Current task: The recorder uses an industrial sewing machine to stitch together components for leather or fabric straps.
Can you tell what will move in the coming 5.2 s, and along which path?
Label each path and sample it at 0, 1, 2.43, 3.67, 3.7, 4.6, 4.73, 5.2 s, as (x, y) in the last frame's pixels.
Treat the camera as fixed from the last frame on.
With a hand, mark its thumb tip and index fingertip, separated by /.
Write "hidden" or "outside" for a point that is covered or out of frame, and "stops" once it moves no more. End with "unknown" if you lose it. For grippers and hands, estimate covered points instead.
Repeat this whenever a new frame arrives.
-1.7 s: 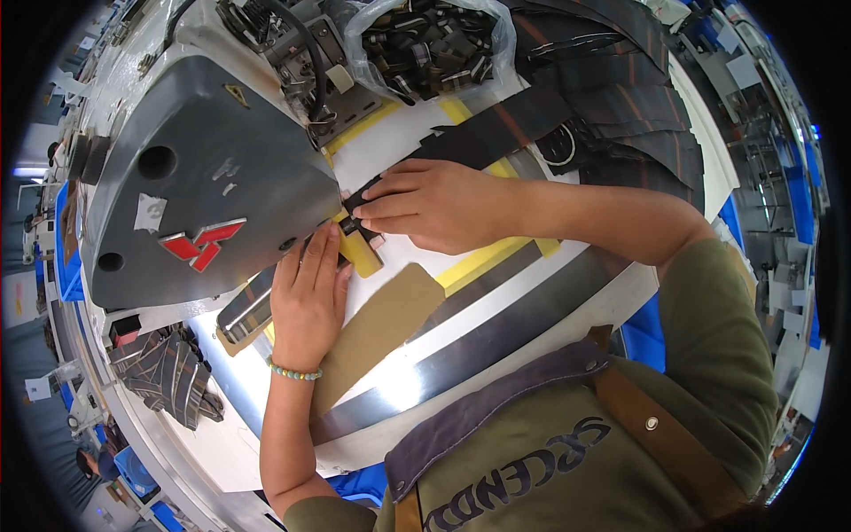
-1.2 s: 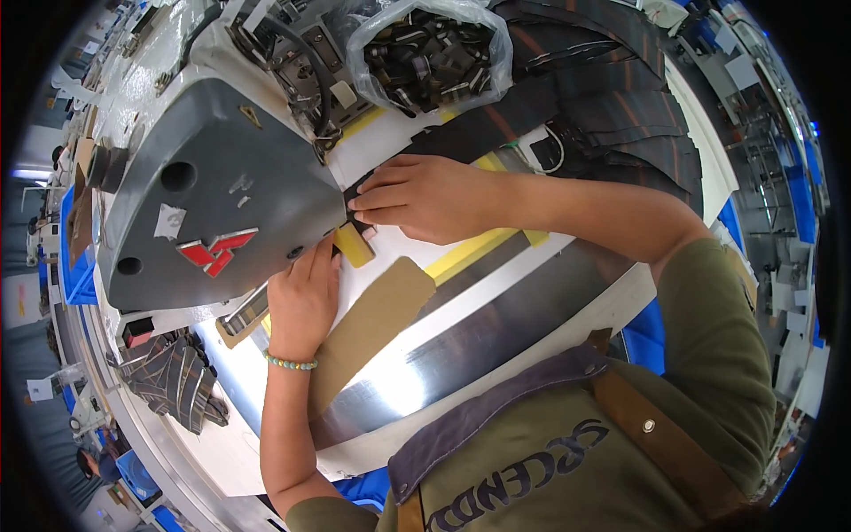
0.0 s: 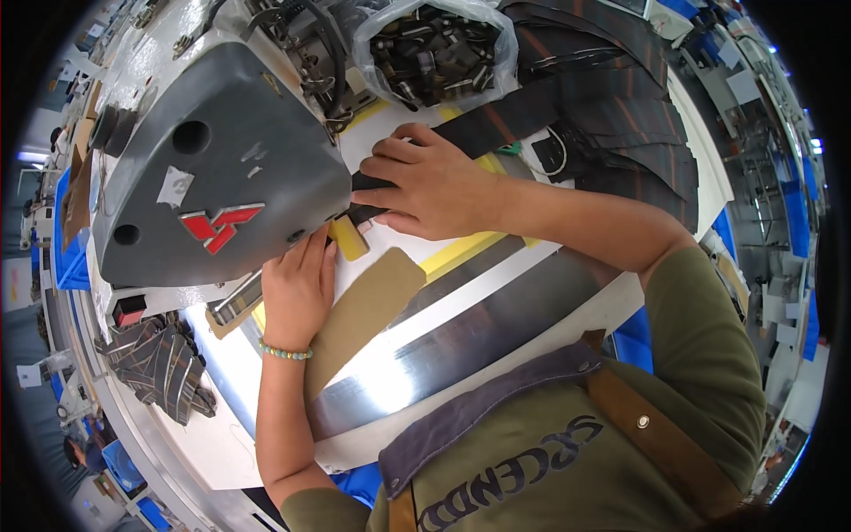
left hand: (325, 249)/(323, 214) (588, 326)/(670, 284) (340, 274)/(319, 234) stops

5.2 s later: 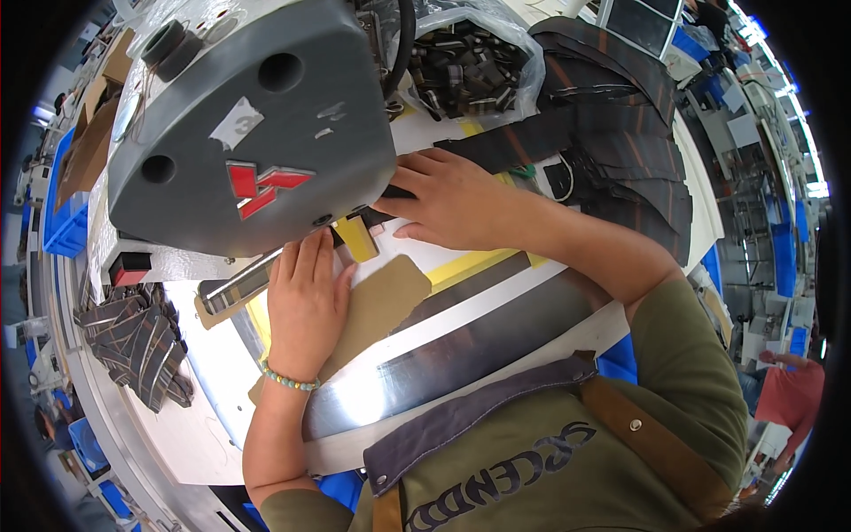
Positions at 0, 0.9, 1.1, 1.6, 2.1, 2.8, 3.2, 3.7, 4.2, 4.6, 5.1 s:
dark striped fabric strap with white lining: (374, 214) (375, 214) (372, 212) (366, 224) (398, 343) (420, 323) (390, 311) (351, 429) (294, 386) (268, 341) (297, 307)
left hand: (343, 270)/(325, 229) (341, 269)/(326, 229) (328, 272)/(323, 228) (302, 272)/(303, 229) (357, 363)/(365, 323) (388, 345)/(396, 301) (349, 330)/(360, 297) outside/(356, 529) (98, 468)/(112, 442) (135, 376)/(168, 335) (308, 300)/(296, 283)
right hand: (401, 237)/(376, 204) (404, 236)/(379, 203) (404, 228)/(379, 201) (402, 221)/(380, 206) (460, 335)/(459, 323) (448, 198)/(425, 178) (406, 273)/(407, 250) (314, 332)/(288, 320) (402, 368)/(395, 355) (333, 335)/(334, 320) (376, 275)/(365, 263)

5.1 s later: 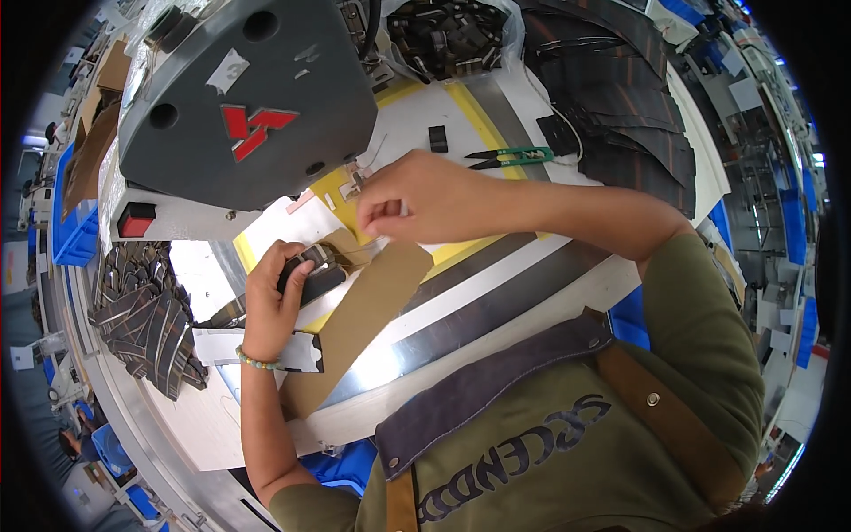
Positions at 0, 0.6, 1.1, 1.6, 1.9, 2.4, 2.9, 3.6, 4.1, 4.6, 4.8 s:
dark striped fabric strap with white lining: (303, 275) (308, 237) (312, 233) (300, 239) (295, 242) (299, 240) (308, 235) (298, 236) stops
left hand: (313, 267)/(301, 252) (310, 212)/(303, 204) (309, 219)/(298, 206) (287, 247)/(269, 215) (277, 241)/(270, 236) (287, 223)/(277, 218) (295, 224)/(284, 215) (325, 255)/(309, 221) stops
right hand: (376, 233)/(365, 223) (400, 192)/(372, 145) (404, 225)/(374, 207) (404, 227)/(374, 208) (405, 227)/(375, 208) (406, 219)/(375, 204) (406, 224)/(377, 209) (402, 221)/(376, 206) (403, 225)/(381, 210) (409, 230)/(379, 210) (405, 215)/(376, 190)

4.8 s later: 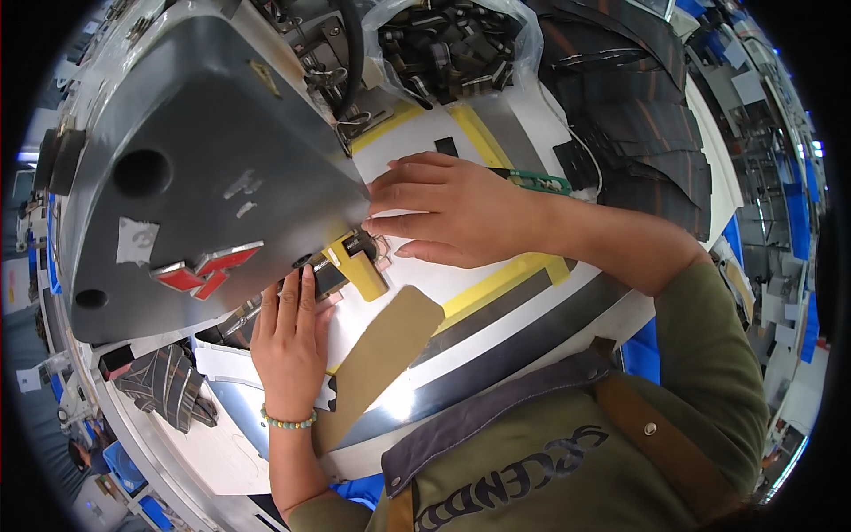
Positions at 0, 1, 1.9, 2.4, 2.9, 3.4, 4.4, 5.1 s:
dark striped fabric strap with white lining: (293, 286) (295, 285) (295, 284) (291, 281) (295, 285) (276, 298) stops
small black fabric loop: (445, 148) (445, 148) (445, 148) (445, 148) (445, 148) (430, 200) (398, 311) (407, 319)
left hand: (326, 305)/(304, 266) (325, 308)/(305, 268) (330, 312)/(316, 271) (331, 312)/(315, 269) (332, 310)/(317, 271) outside/(255, 529) (396, 328)/(397, 310) (395, 329)/(393, 311)
right hand: (409, 260)/(376, 235) (406, 254)/(376, 235) (407, 265)/(377, 249) (405, 261)/(377, 249) (405, 255)/(370, 230) (432, 167)/(407, 144) (417, 324)/(399, 313) (444, 329)/(421, 325)

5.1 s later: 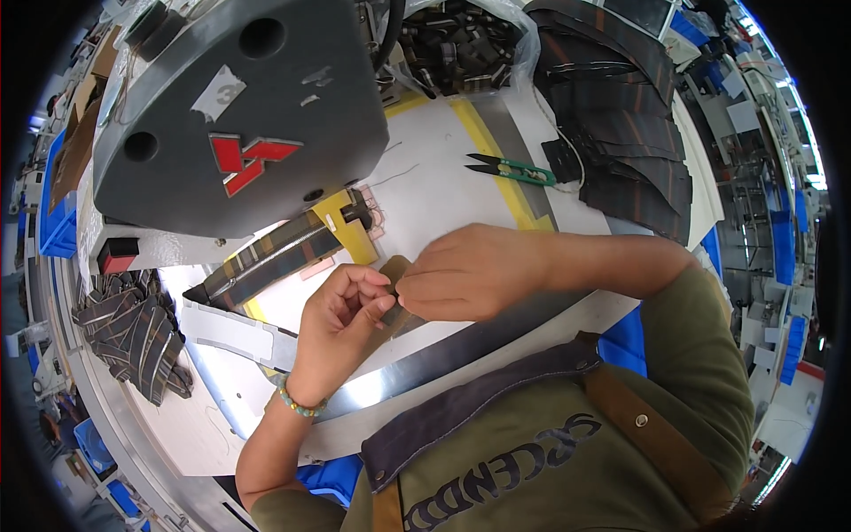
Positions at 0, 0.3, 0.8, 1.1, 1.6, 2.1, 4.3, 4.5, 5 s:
dark striped fabric strap with white lining: (270, 259) (268, 257) (266, 258) (266, 260) (267, 261) (268, 260) (254, 270) stops
small black fabric loop: (395, 291) hidden hidden hidden (315, 326) (315, 322) (349, 214) (350, 211) hidden
left hand: (383, 298)/(384, 281) (293, 279)/(305, 250) (292, 277)/(300, 246) (292, 276)/(300, 247) (284, 285)/(282, 252) (316, 332)/(310, 315) (353, 272)/(346, 220) (353, 271)/(343, 219) (347, 262)/(342, 210)
right hand: (431, 301)/(410, 293) (401, 237)/(376, 215) (401, 237)/(373, 213) (400, 237)/(371, 211) (409, 269)/(386, 267) (409, 225)/(395, 216) (399, 240)/(371, 216) (399, 240)/(371, 218) (391, 205)/(371, 170)

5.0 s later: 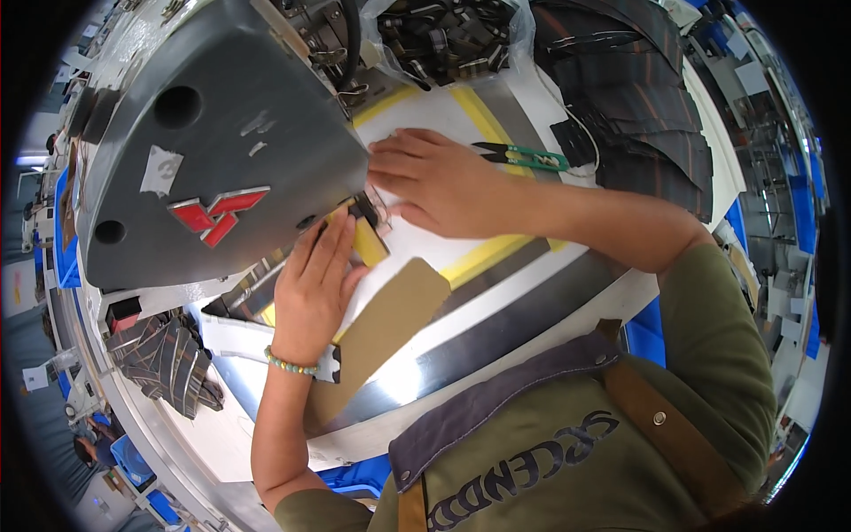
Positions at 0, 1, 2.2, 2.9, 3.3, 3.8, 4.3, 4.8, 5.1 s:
dark striped fabric strap with white lining: (266, 282) (260, 277) (265, 274) (293, 268) (288, 263) (288, 262) (286, 262) stops
left hand: (361, 269)/(348, 218) (357, 245)/(339, 199) (327, 316)/(321, 313) (429, 337)/(453, 299) (386, 262)/(369, 222) (385, 260)/(371, 212) (382, 260)/(371, 212) (355, 262)/(354, 224) (364, 263)/(369, 218)
right hand: (397, 207)/(372, 174) (401, 173)/(375, 159) (408, 313)/(387, 291) (412, 222)/(408, 212) (394, 170)/(393, 166) (394, 170)/(393, 169) (440, 208)/(405, 216) (431, 206)/(393, 222) (427, 207)/(393, 219)

